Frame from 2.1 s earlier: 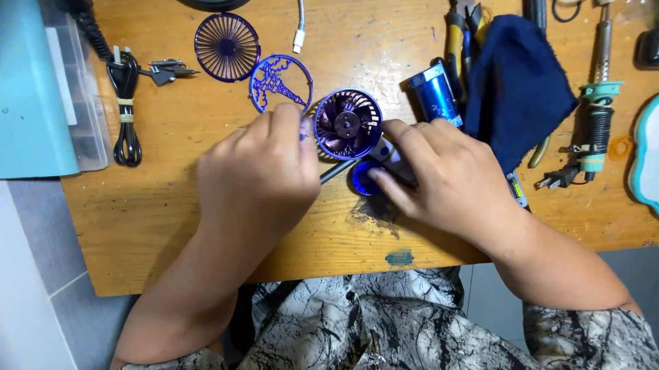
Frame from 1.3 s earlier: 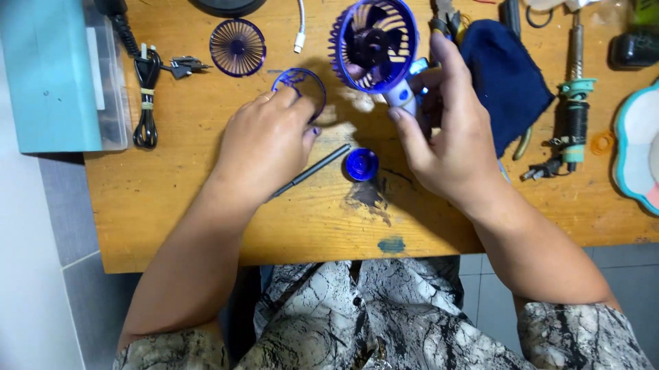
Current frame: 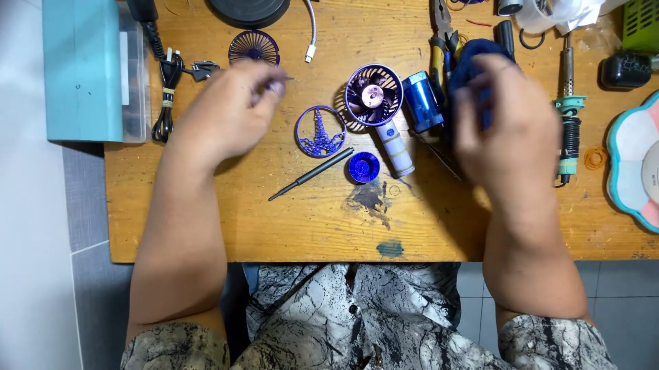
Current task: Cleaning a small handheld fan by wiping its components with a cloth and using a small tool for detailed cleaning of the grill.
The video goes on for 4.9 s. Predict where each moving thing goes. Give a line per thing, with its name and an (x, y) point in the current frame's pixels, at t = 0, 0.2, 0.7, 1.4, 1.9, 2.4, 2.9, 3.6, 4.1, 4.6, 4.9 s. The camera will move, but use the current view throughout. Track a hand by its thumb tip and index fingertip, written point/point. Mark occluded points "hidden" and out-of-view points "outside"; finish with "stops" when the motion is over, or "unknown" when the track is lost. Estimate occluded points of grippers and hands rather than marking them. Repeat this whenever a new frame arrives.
round purple spoked grille: (253, 50) (253, 52) (254, 55) (394, 142) (392, 134) (397, 126) (402, 132) (406, 126) (397, 128) (399, 133) (413, 130)
navy blue cloth: (476, 82) (479, 83) (521, 63) (408, 125) (413, 133) (418, 125) (427, 125) (430, 127) (424, 129) stops
left hand: (275, 85)/(281, 73) (271, 73)/(246, 41) (274, 71)/(256, 22) (389, 144)/(399, 124) (378, 139)/(390, 123) (382, 136)/(388, 127) (388, 142)/(393, 132) (389, 141)/(388, 139) (384, 139)/(393, 134) (387, 150)/(390, 141) (388, 146)/(392, 139)
right hand: (460, 97)/(473, 65) (473, 103)/(489, 85) (553, 59)/(548, 44) (415, 155)/(422, 114) (416, 156)/(418, 153) (417, 140)/(419, 136) (424, 137)/(426, 131) (420, 139)/(426, 120) (406, 148)/(423, 119) (416, 143)/(421, 128) (412, 147)/(419, 139)

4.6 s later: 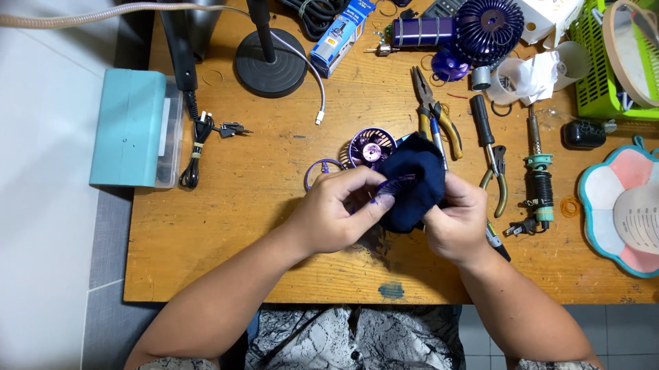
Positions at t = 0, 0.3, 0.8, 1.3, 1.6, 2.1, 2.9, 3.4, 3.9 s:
left hand: (385, 198)/(387, 191) (386, 194)/(389, 189) (379, 194)/(381, 200) (382, 193)/(384, 193) (384, 188)/(391, 183) (381, 191)/(384, 184) (385, 203)/(383, 207) (382, 210)/(379, 209) (357, 196)/(385, 166)
right hand: (410, 193)/(413, 181) (406, 196)/(412, 189) (405, 200)/(412, 208) (406, 196)/(412, 207) (410, 189)/(410, 207) (403, 196)/(405, 203) (408, 196)/(414, 206) (407, 198)/(413, 206) (401, 198)/(414, 181)

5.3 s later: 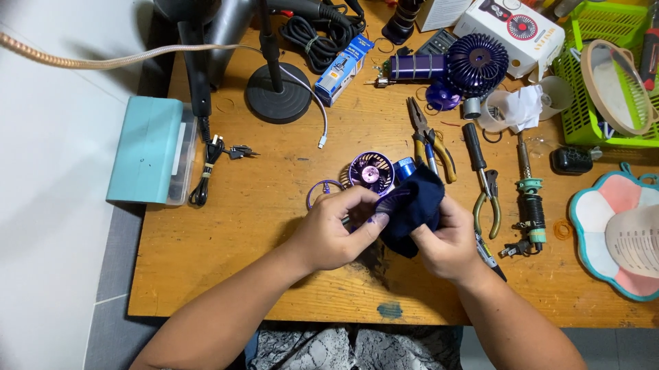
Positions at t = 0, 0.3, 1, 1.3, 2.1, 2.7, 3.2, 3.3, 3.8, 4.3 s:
navy blue cloth: (414, 207) (418, 210) (412, 213) (419, 210) (410, 211) (415, 207) (416, 205) (417, 207) (429, 201) (418, 202)
left hand: (383, 219)/(382, 207) (375, 206)/(377, 203) (382, 227)/(380, 218) (376, 211)/(382, 210) (378, 212)/(381, 206) (384, 211)/(387, 204) (378, 212)/(382, 201) (379, 211)/(383, 201) (381, 216)/(380, 219) (385, 219)/(391, 208)
right hand: (401, 215)/(407, 219) (416, 213)/(419, 223) (401, 220)/(411, 230) (412, 217)/(419, 229) (398, 227)/(406, 225) (403, 218)/(411, 225) (408, 211)/(414, 220) (406, 211)/(413, 221) (417, 199)/(421, 208) (419, 194)/(408, 213)

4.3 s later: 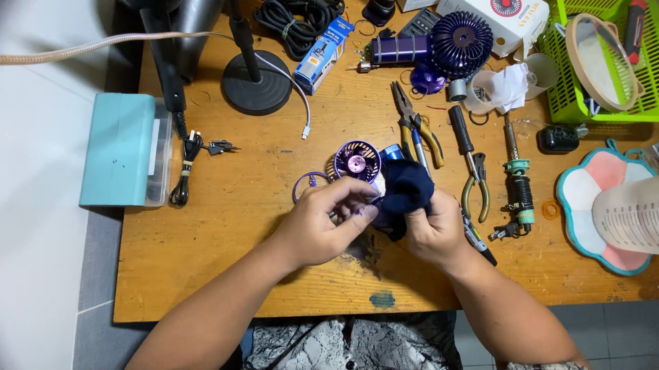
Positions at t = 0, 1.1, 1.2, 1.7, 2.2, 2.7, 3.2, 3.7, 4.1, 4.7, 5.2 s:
purple handheld fan body: (359, 168) (359, 168) (359, 168) (359, 168) (359, 168) (359, 177) (355, 169) (358, 174) (356, 176) (356, 184) (350, 180)
round purple spoked grille: (381, 205) (376, 199) (378, 202) (370, 188) (365, 171) (397, 172) (380, 181) (392, 186) (387, 190) (384, 189) (377, 182)
navy blue cloth: (405, 192) (401, 198) (402, 201) (451, 170) (471, 140) stops
left hand: (371, 211)/(377, 200) (369, 207)/(376, 188) (369, 207)/(375, 190) (344, 187)/(353, 188) (350, 183)/(351, 182) (338, 192)/(341, 145) (350, 196)/(343, 131) (359, 205)/(345, 140) (363, 209)/(346, 140) (357, 207)/(355, 145) (357, 195)/(347, 138)
right hand: (405, 184)/(395, 203) (384, 198)/(393, 202) (390, 194)/(393, 206) (442, 160)/(430, 174) (402, 192)/(427, 130) (378, 195)/(412, 133) (363, 208)/(385, 147) (371, 221)/(412, 175) (367, 215)/(397, 178) (370, 215)/(389, 179) (380, 210)/(384, 174)

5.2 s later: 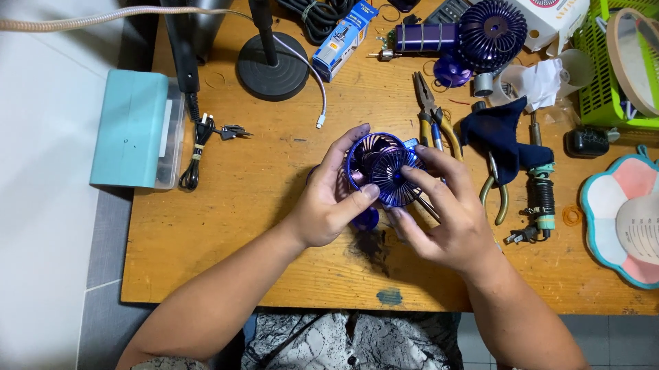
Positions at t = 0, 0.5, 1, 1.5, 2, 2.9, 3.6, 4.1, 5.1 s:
purple handheld fan body: (368, 173) (386, 193) (391, 196) (390, 199) (391, 200) (388, 200) (387, 202) (381, 205) (319, 156)
round purple spoked grille: (396, 177) (392, 182) (392, 183) (389, 185) (390, 186) (388, 185) (387, 187) (382, 188) (316, 136)
left hand: (374, 189)/(367, 128) (379, 206)/(382, 138) (374, 206)/(383, 138) (372, 202)/(384, 140) (373, 202)/(384, 141) (372, 201)/(383, 142) (372, 200)/(382, 143) (373, 193)/(378, 145) (309, 140)/(300, 105)
right hand: (397, 206)/(405, 168) (393, 213)/(410, 176) (391, 213)/(412, 176) (390, 214)/(408, 179) (388, 214)/(406, 183) (384, 215)/(404, 184) (403, 201)/(401, 185) (401, 200)/(412, 145) (348, 227)/(348, 219)

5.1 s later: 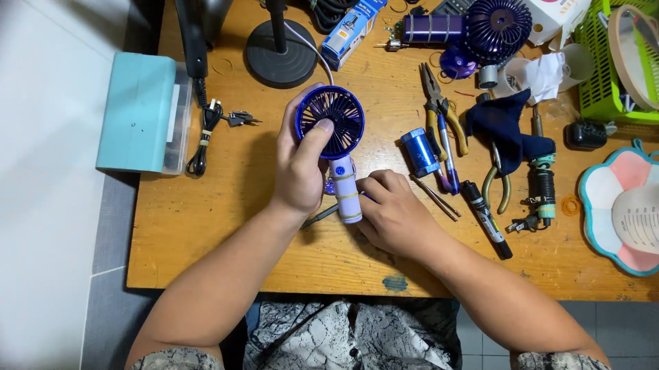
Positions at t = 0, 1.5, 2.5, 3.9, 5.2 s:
purple handheld fan body: (335, 141) (352, 171) (359, 171) (369, 147) (369, 147)
round purple spoked grille: (331, 121) (352, 158) (359, 156) (365, 143) (365, 143)
purple ring with tower ornament: (328, 185) hidden (432, 141) (406, 148) (412, 180)
navy blue cloth: (505, 127) (505, 127) (505, 127) (524, 116) (423, 158)
left hand: (325, 125)/(316, 89) (349, 160)/(354, 105) (352, 160)/(346, 135) (380, 159)/(393, 150) (399, 188)/(401, 190)
right hand: (356, 215)/(357, 206) (360, 190)/(366, 145) (399, 173)/(424, 121) (454, 124)/(471, 124) (435, 183)/(438, 167)

